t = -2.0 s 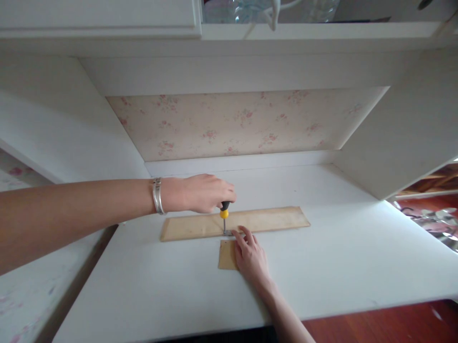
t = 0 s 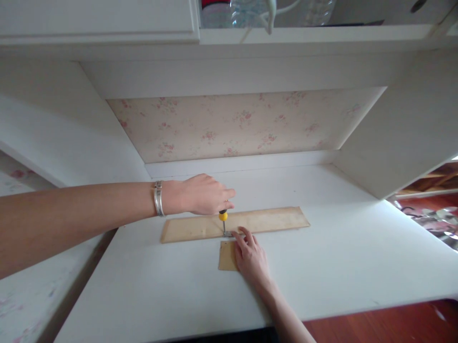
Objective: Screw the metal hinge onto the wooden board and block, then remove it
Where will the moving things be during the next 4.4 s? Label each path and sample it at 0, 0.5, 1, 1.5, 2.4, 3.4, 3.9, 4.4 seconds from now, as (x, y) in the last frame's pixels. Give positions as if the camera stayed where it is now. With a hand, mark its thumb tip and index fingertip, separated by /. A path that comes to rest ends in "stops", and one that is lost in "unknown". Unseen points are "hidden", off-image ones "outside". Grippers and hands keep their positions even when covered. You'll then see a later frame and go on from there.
left hand: (230, 210)/(228, 201) (234, 211)/(231, 201) (227, 215)/(231, 207) (231, 214)/(229, 200) (231, 213)/(231, 202) (229, 212)/(235, 207) (224, 212)/(233, 210) (236, 212)/(231, 201)

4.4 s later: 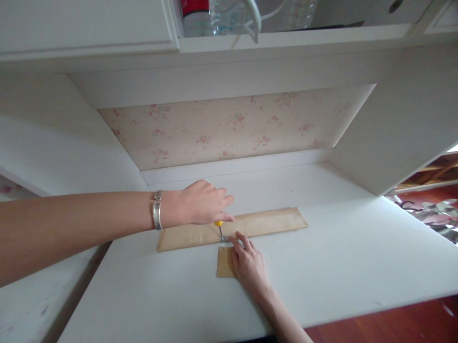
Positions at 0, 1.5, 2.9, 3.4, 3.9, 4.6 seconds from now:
yellow and black screwdriver: (218, 223) (220, 206) (110, 268) (133, 252) (139, 250) (140, 250)
left hand: (228, 218)/(223, 207) (223, 189)/(205, 193) (76, 286)/(84, 298) (120, 269)/(119, 278) (130, 268)/(121, 267) (129, 269)/(123, 268)
right hand: (237, 250)/(230, 239) (230, 247)/(228, 240) (215, 240)/(214, 241) (219, 239)/(220, 241) (218, 240)/(215, 243) (211, 244)/(213, 242)

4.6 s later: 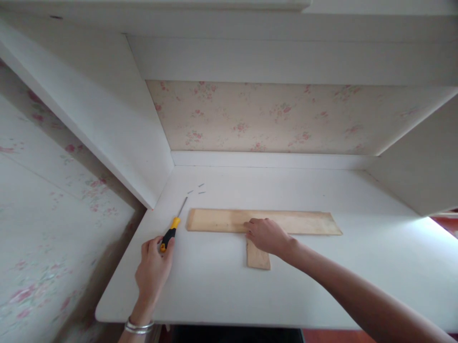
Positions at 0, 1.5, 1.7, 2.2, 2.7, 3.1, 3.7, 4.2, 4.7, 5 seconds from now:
small metal hinge: hidden (243, 230) (233, 236) (223, 237) (214, 238) (206, 239) (201, 239) stops
left hand: (171, 240)/(162, 239) (214, 245)/(212, 240) (232, 240)/(232, 235) (212, 237)/(213, 249) (206, 236)/(207, 247) (203, 234)/(206, 241) (202, 233)/(204, 243) (205, 235)/(207, 244) (206, 235)/(206, 238) (201, 234)/(203, 239)
right hand: (250, 232)/(250, 231) (245, 226)/(243, 227) (239, 234)/(234, 235) (217, 238)/(215, 238) (206, 237)/(206, 238) (204, 234)/(199, 237) (200, 232)/(192, 239) (204, 204)/(202, 206) (196, 187)/(197, 188) (198, 189)/(200, 187)

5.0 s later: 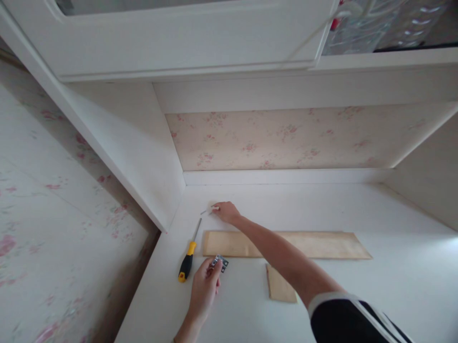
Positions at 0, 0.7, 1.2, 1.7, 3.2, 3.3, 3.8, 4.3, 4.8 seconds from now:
small metal hinge: (220, 264) (219, 259) (219, 260) (219, 257) (218, 254) (216, 257) (218, 253) stops
long wooden board: (286, 244) (283, 243) (258, 198) (243, 189) stops
small square wooden block: (281, 285) (281, 285) (281, 285) (281, 285) (242, 239) (233, 231) (215, 211) (215, 209) (227, 201)
left hand: (221, 261)/(222, 266) (217, 259)/(219, 265) (218, 259)/(220, 264) (217, 258)/(219, 263) (217, 250)/(218, 255) (217, 256)/(218, 261) (218, 254)/(220, 260) (217, 254)/(220, 261) (217, 253)/(220, 254)
right hand: (213, 210)/(214, 208) (270, 260)/(256, 236) (245, 206)/(238, 194) (227, 195)/(225, 192) (251, 254)/(243, 248) (238, 241)/(233, 237) (218, 218)/(218, 219) (218, 215)/(217, 215) (234, 209)/(228, 208)

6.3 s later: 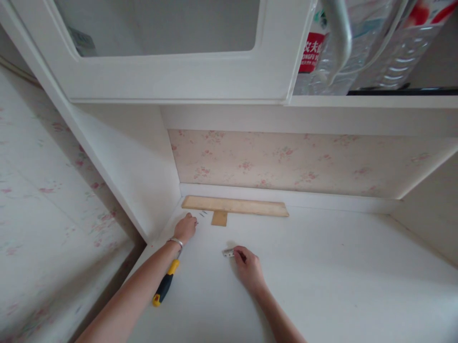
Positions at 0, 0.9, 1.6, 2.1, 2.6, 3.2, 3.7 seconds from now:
yellow and black screwdriver: (172, 269) (172, 269) (172, 269) (172, 269) (173, 268) (212, 248) (215, 242)
small metal hinge: (229, 253) (228, 251) (228, 251) (216, 234) (204, 215) stops
left hand: (195, 223)/(196, 227) (195, 214)/(195, 215) (206, 211)/(204, 214) (198, 216)/(196, 216) (169, 286)/(167, 277) (212, 258)/(206, 248) (215, 245)/(208, 238)
right hand: (237, 252)/(233, 252) (236, 249)/(232, 250) (236, 249)/(231, 250) (223, 233)/(220, 233) (212, 222)/(208, 218) (257, 288)/(252, 288) (257, 295)/(252, 295)

